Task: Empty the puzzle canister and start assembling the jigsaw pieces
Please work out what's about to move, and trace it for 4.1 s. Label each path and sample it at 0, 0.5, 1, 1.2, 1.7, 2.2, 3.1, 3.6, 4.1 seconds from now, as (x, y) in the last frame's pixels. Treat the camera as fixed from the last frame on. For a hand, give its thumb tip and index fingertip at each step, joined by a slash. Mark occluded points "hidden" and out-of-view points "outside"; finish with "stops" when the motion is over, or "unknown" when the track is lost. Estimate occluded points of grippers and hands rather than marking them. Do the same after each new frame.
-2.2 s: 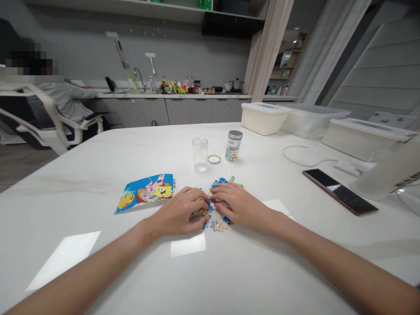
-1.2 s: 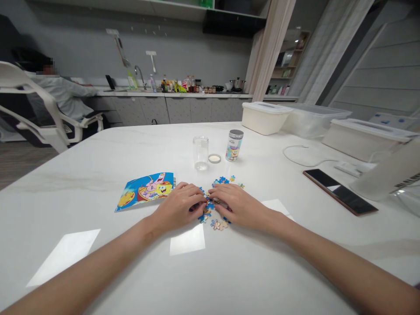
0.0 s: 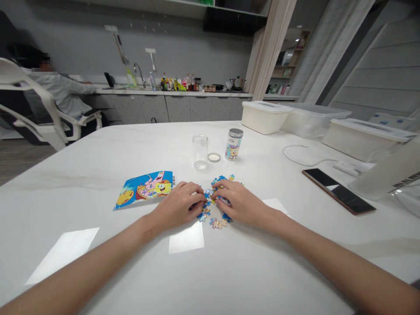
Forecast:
pile of colorful jigsaw pieces: (213, 203) (214, 201) (213, 199) (214, 199) (214, 199) (217, 198) (215, 198) (221, 197) (220, 197)
left hand: (202, 201)/(207, 203) (202, 200)/(208, 198) (206, 214)/(211, 216) (207, 216)/(209, 217) (207, 218)/(213, 215) (207, 218)/(210, 216) (205, 210)/(206, 212) (201, 201)/(199, 208) (202, 204)/(209, 206)
right hand: (219, 199)/(213, 201) (221, 229)/(218, 223) (222, 215)/(218, 220) (222, 209)/(216, 217) (222, 200)/(218, 203) (230, 209)/(229, 210) (229, 206)/(223, 212) (239, 182)/(238, 184) (240, 194)/(237, 193)

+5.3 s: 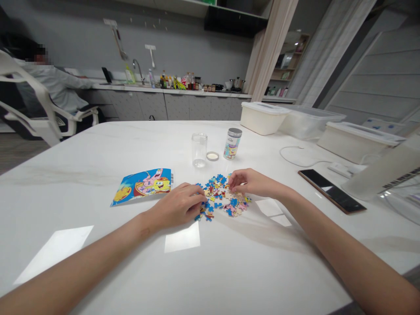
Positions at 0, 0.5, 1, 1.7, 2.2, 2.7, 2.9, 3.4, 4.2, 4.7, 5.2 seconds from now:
right hand: (232, 192)/(229, 188) (231, 189)/(227, 187) (229, 193)/(228, 194) (229, 190)/(219, 192) (237, 189)/(232, 188) (237, 186)/(236, 187) (238, 181)/(235, 181) (234, 184)/(233, 181) (237, 194)/(229, 192) (244, 203)/(241, 199) (239, 185)/(235, 186)

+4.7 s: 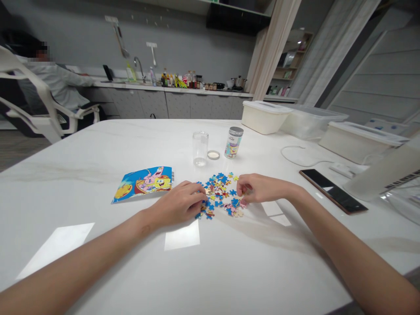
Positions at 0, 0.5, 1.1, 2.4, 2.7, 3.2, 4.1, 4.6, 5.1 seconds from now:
right hand: (245, 202)/(241, 198) (240, 184)/(235, 185) (250, 192)/(246, 191) (239, 198)/(238, 197) (241, 196)/(238, 194) (241, 197)/(240, 198) (230, 202)/(227, 201) (236, 190)/(231, 196) (236, 199)/(230, 200)

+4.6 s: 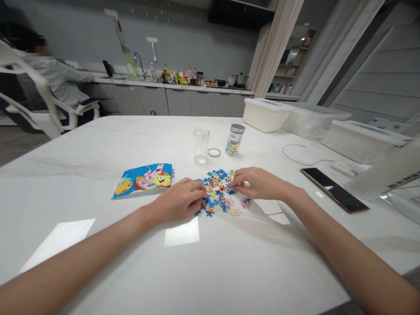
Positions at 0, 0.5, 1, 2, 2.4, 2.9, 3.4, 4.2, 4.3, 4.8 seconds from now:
right hand: (237, 188)/(231, 194) (237, 197)/(231, 198) (237, 199)/(236, 200) (236, 215)/(237, 215) (231, 191)/(227, 198) (233, 197)/(226, 206) (227, 186)/(223, 174) (217, 189)/(212, 184) (218, 187)/(214, 180) (219, 186)/(214, 178)

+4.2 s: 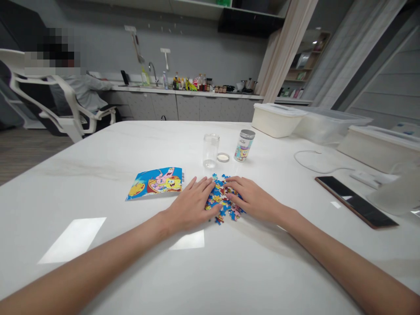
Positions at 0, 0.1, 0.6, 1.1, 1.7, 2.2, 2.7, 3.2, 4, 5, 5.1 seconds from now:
left hand: (221, 205)/(217, 187) (220, 203)/(216, 190) (213, 198)/(213, 191) (213, 197)/(214, 190) (212, 198)/(212, 192) (213, 203)/(215, 187) (215, 199)/(216, 187) (213, 199)/(214, 188) (213, 204)/(219, 208) (195, 198)/(196, 207) (195, 199)/(194, 209)
right hand: (226, 194)/(221, 189) (227, 193)/(222, 185) (228, 191)/(223, 183) (223, 203)/(214, 190) (224, 201)/(215, 190) (223, 213)/(219, 181) (231, 187)/(227, 175) (238, 196)/(235, 190) (248, 188)/(237, 187) (247, 192)/(234, 193) (244, 194)/(232, 196)

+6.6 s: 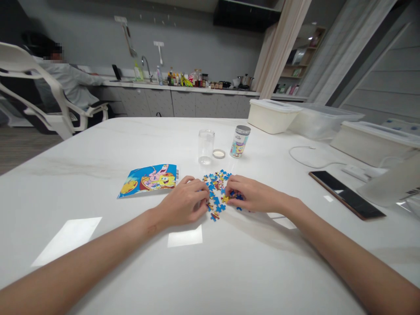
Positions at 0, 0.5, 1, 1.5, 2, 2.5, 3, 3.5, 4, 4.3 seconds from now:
left hand: (204, 201)/(208, 204) (200, 195)/(204, 192) (202, 193)/(206, 191) (206, 191)/(206, 187) (208, 188)/(207, 186) (207, 192)/(208, 192) (207, 196)/(208, 194) (209, 200)/(206, 197) stops
right hand: (228, 201)/(228, 200) (229, 180)/(232, 178) (229, 181)/(228, 173) (225, 186)/(224, 179) (227, 183)/(226, 177) (237, 176)/(238, 163) (232, 185)/(230, 173) (224, 196)/(222, 187) (219, 197)/(222, 189) (222, 201)/(221, 188)

